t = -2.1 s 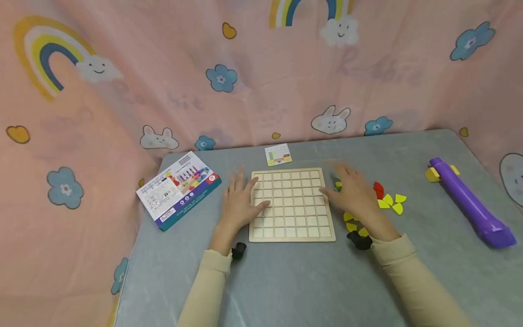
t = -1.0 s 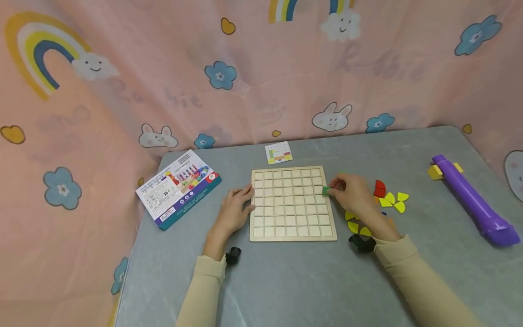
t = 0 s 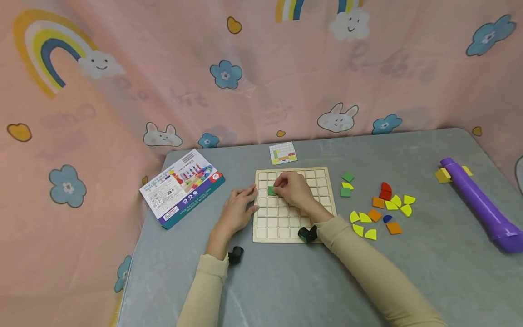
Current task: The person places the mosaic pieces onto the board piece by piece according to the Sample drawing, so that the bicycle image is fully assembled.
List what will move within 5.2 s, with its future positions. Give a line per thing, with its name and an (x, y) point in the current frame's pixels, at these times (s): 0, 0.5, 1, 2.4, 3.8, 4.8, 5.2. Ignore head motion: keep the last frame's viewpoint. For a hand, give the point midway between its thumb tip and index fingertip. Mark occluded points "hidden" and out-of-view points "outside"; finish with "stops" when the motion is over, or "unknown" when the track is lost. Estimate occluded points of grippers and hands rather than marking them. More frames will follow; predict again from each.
green square tile: (346, 193) (346, 193) hidden (334, 189) (272, 202) stops
right hand: (281, 188) (291, 189) (338, 188) (341, 188) (281, 199) (348, 175) (353, 175)

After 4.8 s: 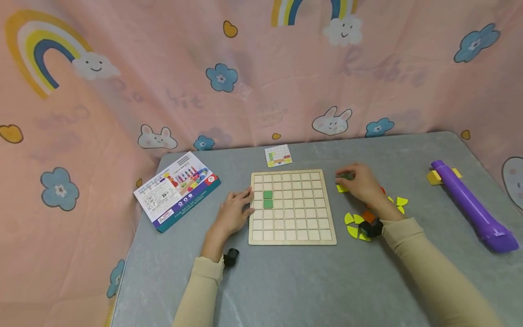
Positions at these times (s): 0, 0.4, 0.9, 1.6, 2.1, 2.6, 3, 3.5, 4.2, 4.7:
green square tile: (346, 177) (343, 178) (341, 178) (321, 179) (296, 189) (273, 208) (268, 213) stops
right hand: (342, 177) (348, 177) (347, 179) (328, 177) (302, 187) (280, 205) (273, 209) (273, 211) (310, 194) (341, 184)

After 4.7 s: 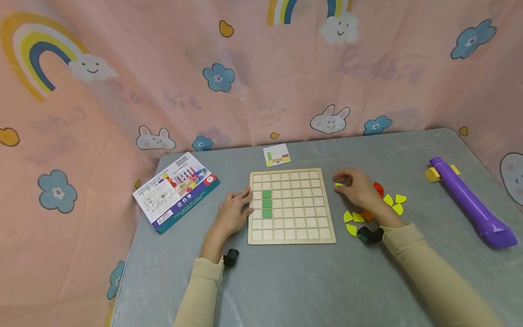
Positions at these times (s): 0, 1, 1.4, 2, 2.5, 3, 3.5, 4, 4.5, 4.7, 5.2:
yellow quarter-circle tile: (338, 185) (339, 187) (332, 185) (305, 183) (280, 192) (275, 194) stops
right hand: (340, 183) (345, 187) (339, 184) (311, 182) (286, 190) (282, 191) (284, 193) (300, 196) (334, 199) (344, 204) (352, 215)

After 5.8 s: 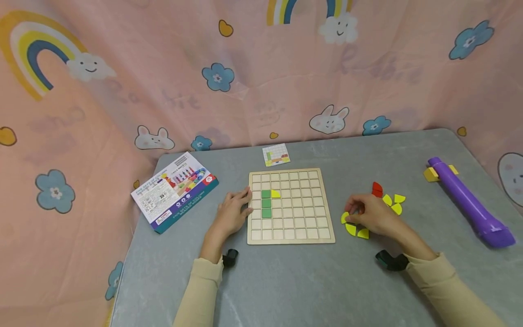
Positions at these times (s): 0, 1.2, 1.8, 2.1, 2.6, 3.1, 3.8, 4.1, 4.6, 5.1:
yellow quarter-circle tile: (345, 217) (277, 209) (258, 223) stops
yellow quarter-circle tile: (357, 218) (357, 218) (357, 218) (357, 218) (357, 218) (357, 218) (357, 218) (358, 220) (346, 214) (301, 211)
right hand: (351, 216) (283, 208) (265, 220) (263, 221) (269, 219) (311, 219) (364, 217) (363, 219) (349, 214) (305, 210)

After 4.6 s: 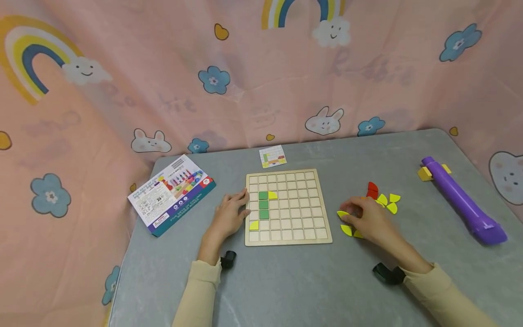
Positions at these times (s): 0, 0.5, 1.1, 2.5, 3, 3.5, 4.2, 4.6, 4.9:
yellow quarter-circle tile: (342, 214) (298, 211) (265, 223) stops
yellow quarter-circle tile: (346, 230) (346, 230) (346, 230) (346, 230) (346, 230) (341, 227) (301, 220) (266, 229) (256, 236)
right hand: (346, 214) (302, 211) (270, 220) (320, 227) (350, 230) (346, 229) (308, 223) (275, 231) (264, 238)

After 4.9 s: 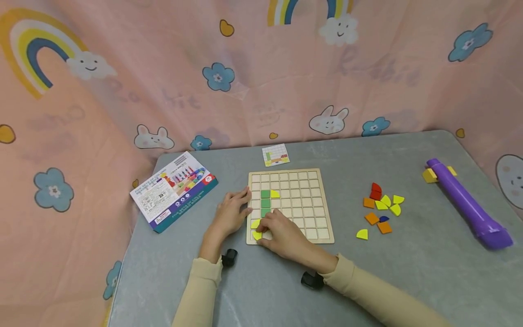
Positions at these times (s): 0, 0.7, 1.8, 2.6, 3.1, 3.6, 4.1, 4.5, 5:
yellow quarter-circle tile: (362, 234) (362, 234) hidden (366, 231) (318, 237) (274, 236) (265, 234) stops
right hand: (266, 237) (264, 237) (329, 229) (359, 232) (320, 231) (279, 230) (274, 232) (279, 229) (322, 214)

